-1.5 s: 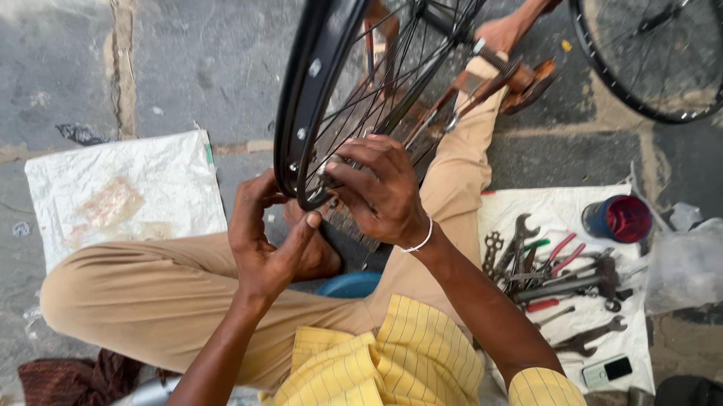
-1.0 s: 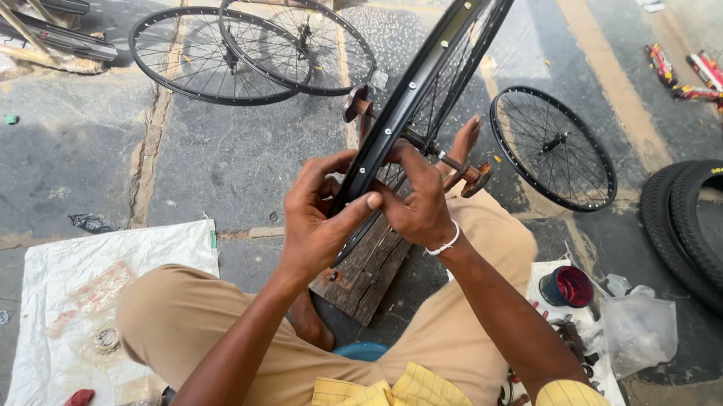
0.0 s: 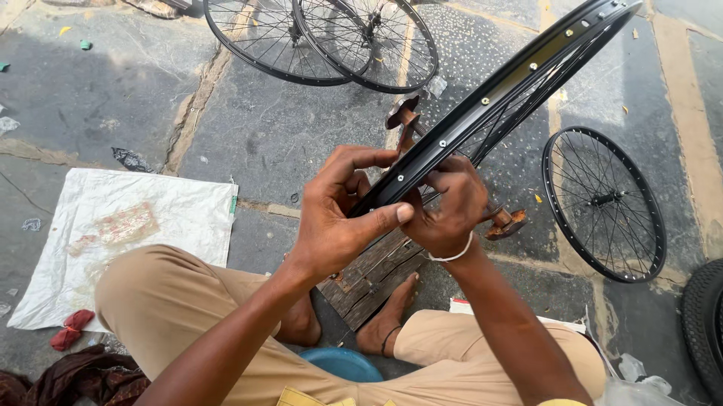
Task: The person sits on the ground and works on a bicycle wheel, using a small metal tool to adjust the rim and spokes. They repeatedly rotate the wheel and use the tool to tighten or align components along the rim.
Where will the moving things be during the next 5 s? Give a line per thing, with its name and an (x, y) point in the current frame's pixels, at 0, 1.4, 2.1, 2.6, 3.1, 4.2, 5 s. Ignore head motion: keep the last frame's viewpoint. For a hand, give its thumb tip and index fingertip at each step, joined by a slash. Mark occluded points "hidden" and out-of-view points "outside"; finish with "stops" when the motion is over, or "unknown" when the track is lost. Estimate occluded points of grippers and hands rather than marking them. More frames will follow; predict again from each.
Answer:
black spoked bicycle wheel: (474, 118) (518, 174) (505, 193) (403, 178) (387, 202) (378, 206) (381, 203)
small metal spoke key: hidden hidden hidden (398, 244) (376, 258) stops
left hand: (411, 211)/(395, 155) (432, 247)/(415, 198) (538, 184)/(559, 106) (280, 229)/(304, 235) (314, 260)/(318, 261) (324, 263)/(322, 269) (351, 279)/(338, 263)
right hand: (397, 178)/(428, 173) (413, 213)/(439, 201) (512, 173)/(517, 153) (393, 249)/(399, 245) (373, 264)/(377, 256) stops

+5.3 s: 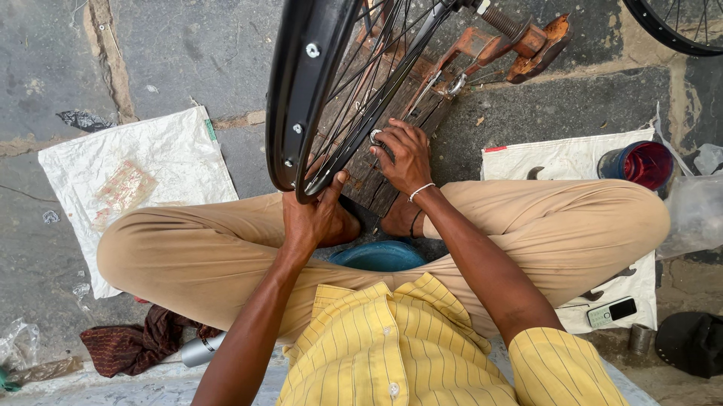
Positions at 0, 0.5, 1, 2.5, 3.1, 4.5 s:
black spoked bicycle wheel: (352, 68) (376, 52) outside outside outside outside
small metal spoke key: (376, 138) (339, 169) hidden hidden hidden hidden
left hand: (343, 175)/(325, 160) (320, 210)/(276, 164) (322, 202)/(283, 128) (327, 183)/(269, 89) (325, 185)/(276, 98) (383, 71)/outside
right hand: (374, 148)/(378, 138) (352, 190)/(347, 167) (309, 179)/(246, 114) (274, 149)/(292, 104) (336, 148)/(306, 78) (393, 39)/outside

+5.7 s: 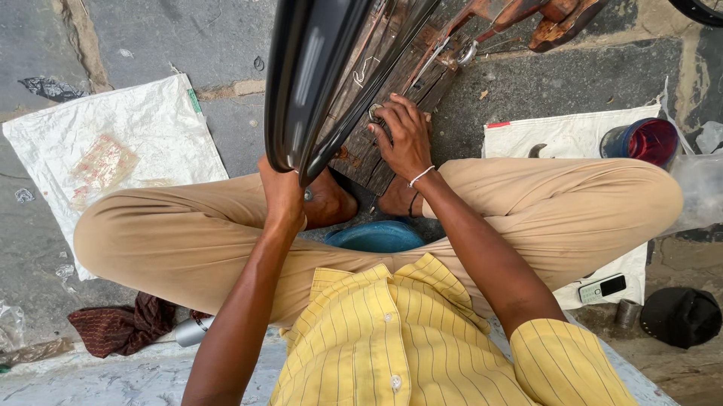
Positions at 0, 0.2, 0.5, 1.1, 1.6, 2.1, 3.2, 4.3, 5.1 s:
black spoked bicycle wheel: (339, 56) (335, 59) (334, 59) (335, 59) (337, 59) (338, 54) (345, 57) outside outside
small metal spoke key: (375, 113) (375, 113) (376, 114) (375, 116) (374, 117) (375, 114) (376, 115) (344, 159) hidden
left hand: (302, 148)/(303, 150) (310, 147)/(307, 146) (310, 138)/(309, 145) (310, 140)/(310, 147) (347, 160)/(324, 135) (340, 153)/(326, 143) (342, 157)/(322, 136) (352, 169)/(301, 83) (367, 194)/(299, 59)
right hand: (373, 125)/(378, 114) (373, 125)/(378, 115) (373, 125)/(378, 115) (372, 128)/(377, 117) (372, 128)/(378, 119) (373, 127)/(378, 117) (373, 125)/(379, 116) (353, 142)/(293, 52) (377, 68)/(378, 48)

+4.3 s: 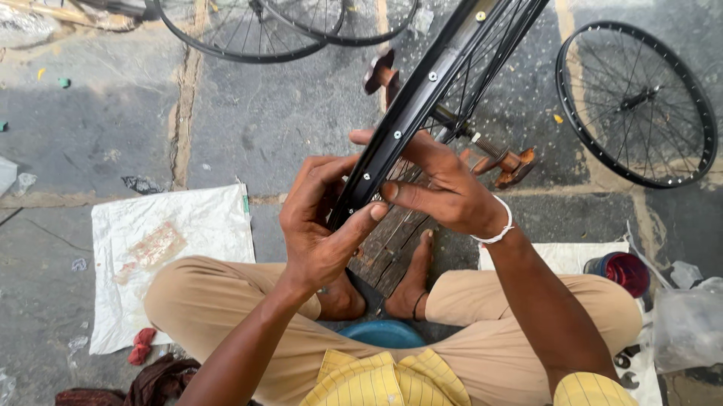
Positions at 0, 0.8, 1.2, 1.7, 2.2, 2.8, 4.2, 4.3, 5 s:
black spoked bicycle wheel: (441, 101) (466, 88) (460, 95) (467, 92) (448, 87) (414, 125) (487, 96) (487, 97) (478, 96)
small metal spoke key: (380, 197) hidden hidden hidden (466, 91) (420, 225) hidden hidden hidden
left hand: (381, 207)/(360, 158) (394, 209)/(366, 144) (393, 210)/(374, 154) (406, 196)/(377, 136) (459, 125)/(423, 13) (345, 143)/(344, 151) (384, 184)/(359, 198) (384, 184)/(361, 195) (361, 148)/(357, 148)
right hand: (385, 189)/(362, 142) (401, 154)/(401, 145) (384, 191)/(358, 140) (386, 165)/(407, 134) (454, 119)/(470, 92) (419, 230)/(419, 233) (410, 211)/(413, 205) (407, 207)/(410, 201) (402, 207)/(411, 197)

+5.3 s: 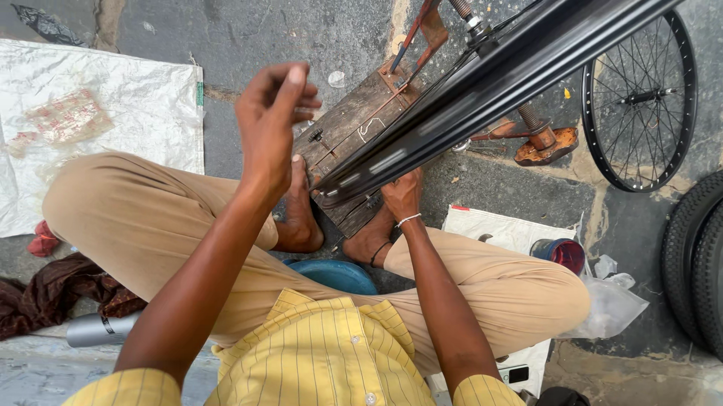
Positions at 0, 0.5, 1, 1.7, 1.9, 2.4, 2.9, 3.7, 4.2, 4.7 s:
black spoked bicycle wheel: (497, 85) (471, 98) (469, 98) (488, 88) (511, 78) (452, 97) (454, 91) (618, 72) (615, 69) (630, 68)
left hand: (295, 84)/(302, 83) (330, 202)/(323, 166) (333, 201)/(327, 172) (369, 175)/(347, 133) (488, 119)/(493, 34) (338, 206)/(324, 174) (335, 205)/(322, 183) (475, 197)/(465, 104) (494, 199)/(491, 86) unknown
right hand: (381, 169)/(388, 169) (379, 169)/(383, 163) (382, 170)/(384, 164) (380, 173)/(383, 162) (383, 182)/(388, 169) (376, 174)/(383, 163) (372, 170)/(381, 165) (462, 168)/(495, 108) (462, 177)/(505, 132) (647, 101)/(634, 64)

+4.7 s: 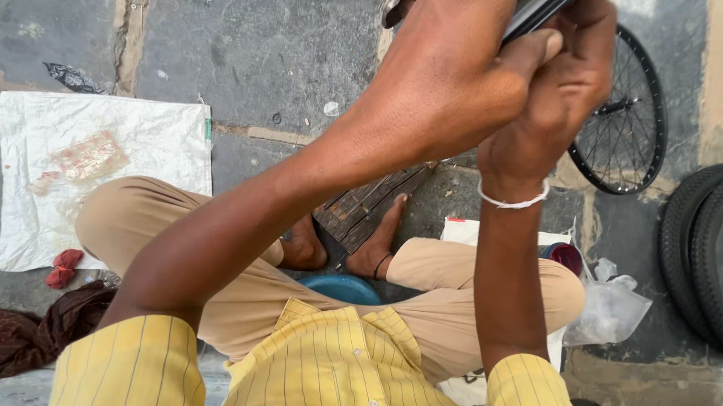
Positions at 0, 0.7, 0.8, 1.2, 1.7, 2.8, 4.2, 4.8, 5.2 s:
black spoked bicycle wheel: (531, 20) (419, 107) (427, 110) (392, 133) (384, 131) (381, 126) (388, 119) (414, 105) (420, 102)
right hand: (547, 43)/(536, 18) (368, 190)/(374, 179) (368, 192)/(373, 179) (364, 187)/(370, 177) (361, 186)/(366, 178) (360, 187)/(364, 181) (362, 185)/(366, 178) stops

